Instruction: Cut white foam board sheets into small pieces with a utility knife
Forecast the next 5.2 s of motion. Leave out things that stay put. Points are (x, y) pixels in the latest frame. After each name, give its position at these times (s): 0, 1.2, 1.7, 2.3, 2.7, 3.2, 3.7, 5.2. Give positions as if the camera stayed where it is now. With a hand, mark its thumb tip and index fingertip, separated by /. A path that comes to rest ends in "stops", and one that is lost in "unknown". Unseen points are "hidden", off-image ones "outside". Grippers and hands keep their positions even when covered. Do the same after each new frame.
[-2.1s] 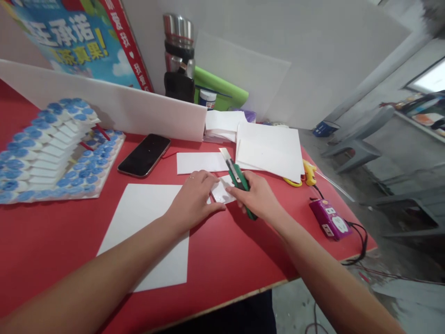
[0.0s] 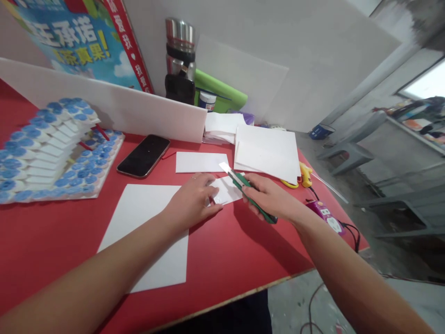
green utility knife: (247, 191) (244, 203) (254, 225) (267, 185) (263, 186) (262, 186) (261, 186) (249, 190)
small white foam board rectangle: (218, 191) (219, 192) (220, 193) (215, 185) (231, 190) stops
wider white foam board piece: (231, 188) (238, 187) (238, 188) (237, 189) (242, 186) stops
left hand: (221, 205)/(216, 202) (222, 205)/(215, 201) (222, 205)/(215, 202) (223, 193)/(217, 174) (236, 199)/(235, 185) (234, 199)/(233, 184) (235, 201)/(233, 185) (233, 201)/(227, 193)
right hand: (240, 192)/(242, 194) (246, 209)/(242, 212) (262, 236)/(252, 228) (256, 192)/(264, 191) (253, 194)/(260, 191) (253, 195)/(260, 191) (251, 195)/(257, 190) (246, 199)/(245, 193)

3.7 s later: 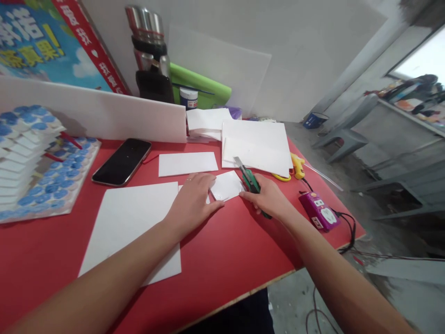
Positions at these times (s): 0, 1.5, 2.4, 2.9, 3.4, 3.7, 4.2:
green utility knife: (251, 183) (239, 188) (239, 188) (239, 188) (240, 189) (237, 188) (251, 205)
left hand: (224, 201)/(220, 185) (222, 202)/(216, 194) (222, 202)/(217, 196) stops
right hand: (241, 193)/(247, 187) (236, 198)/(235, 192) (236, 198)/(235, 192) (236, 196)/(237, 194) (236, 194)/(230, 191) (235, 194)/(231, 194) (253, 208)/(246, 209)

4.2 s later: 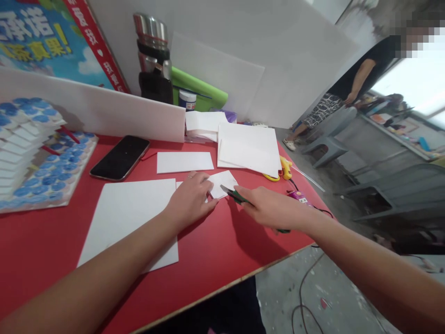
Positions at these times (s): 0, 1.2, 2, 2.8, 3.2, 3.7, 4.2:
green utility knife: (243, 200) (239, 172) (239, 181) (300, 208) (257, 183) (245, 176) (247, 175)
small white foam board rectangle: (216, 187) (212, 183) (211, 183) (211, 181) (211, 171) (221, 179) (221, 178)
wider white foam board piece: (227, 182) (226, 185) (225, 190) (282, 220) (237, 185) (229, 180) (229, 177)
left hand: (218, 197)/(213, 195) (214, 190)/(212, 176) (214, 189)/(211, 178) (216, 188)/(211, 174) (216, 183)/(213, 164) (222, 197)/(225, 177) (219, 193)/(225, 176)
right hand: (246, 203)/(239, 204) (229, 190)/(236, 181) (230, 197)/(243, 197) (293, 231)/(312, 232) (241, 192)/(255, 199) (230, 187)/(245, 191) (232, 182)/(242, 189)

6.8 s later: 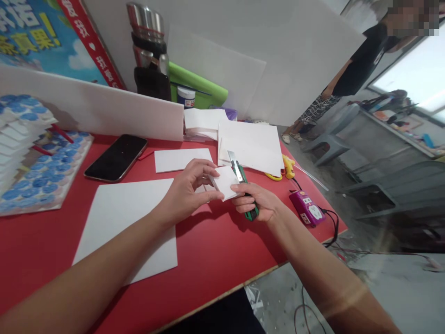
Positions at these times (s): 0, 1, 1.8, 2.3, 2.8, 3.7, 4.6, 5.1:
green utility knife: (242, 183) (242, 180) (255, 183) (257, 184) (253, 177) (236, 183) stops
small white foam board rectangle: (222, 184) (220, 179) (226, 179) (227, 181) (226, 191) stops
wider white foam board piece: (228, 183) (227, 177) (235, 178) (236, 180) (233, 189) (231, 193) stops
left hand: (224, 196)/(220, 179) (223, 195)/(218, 177) (228, 199)/(222, 181) (229, 201)/(225, 183) (227, 204)/(223, 191) (225, 205)/(226, 191) (217, 188)/(226, 183) (221, 189)/(228, 190)
right hand: (231, 188)/(236, 189) (228, 183)/(236, 185) (237, 191)/(252, 201) (238, 192)/(252, 202) (236, 191)/(243, 187) (229, 199)/(235, 192) (229, 198)/(232, 188) (230, 196)/(231, 186)

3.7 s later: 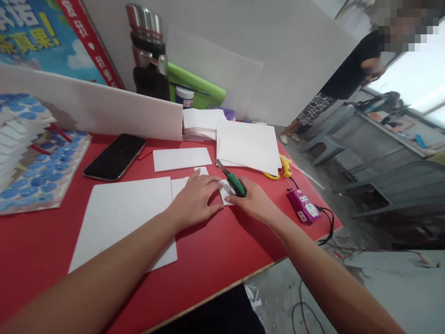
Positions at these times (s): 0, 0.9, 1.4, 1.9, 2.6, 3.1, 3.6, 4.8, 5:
green utility knife: (234, 182) (235, 182) (235, 182) (235, 185) (234, 185) (234, 185) (251, 178) (251, 188) (247, 188)
left hand: (223, 204)/(224, 190) (215, 187)/(225, 182) (219, 188)/(227, 189) (216, 184)/(225, 184) (210, 184)/(220, 178) (223, 198)/(227, 186) (228, 203)/(225, 194) stops
right hand: (227, 198)/(233, 191) (228, 197)/(230, 187) (228, 195)/(229, 185) (226, 204)/(225, 188) (226, 203)/(225, 185) (226, 203)/(226, 188) (241, 192)/(244, 191) (248, 192)/(244, 186) (244, 194)/(239, 185)

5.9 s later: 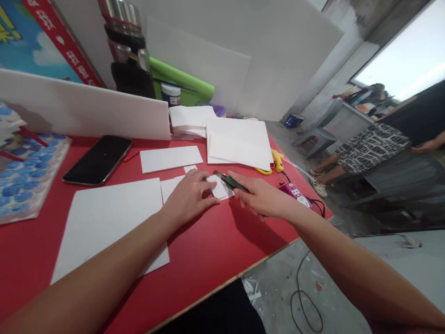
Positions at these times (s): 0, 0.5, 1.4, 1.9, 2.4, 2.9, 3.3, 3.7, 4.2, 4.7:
green utility knife: (234, 185) (234, 186) (268, 209) (243, 191) (223, 176) (197, 155) (191, 160) (198, 155) (194, 156) (194, 156)
small white foam board rectangle: (218, 188) (218, 187) (218, 188) (212, 176) (208, 165) (171, 158) (163, 173) (157, 168) (172, 173) (175, 177)
wider white foam board piece: (223, 188) (223, 187) (220, 190) (214, 178) (210, 167) (173, 160) (167, 174) (179, 168) (174, 174) (177, 178)
left hand: (221, 199)/(216, 193) (220, 199)/(216, 193) (222, 200)/(219, 183) (204, 179)/(210, 163) (205, 176)/(203, 152) (158, 164)/(146, 143) (148, 161)/(149, 163) (142, 161)/(143, 160) (158, 171)/(161, 165) (164, 175)/(167, 170)
right hand: (234, 194)/(225, 174) (237, 195)/(224, 181) (270, 219)/(261, 213) (242, 206)/(245, 203) unknown

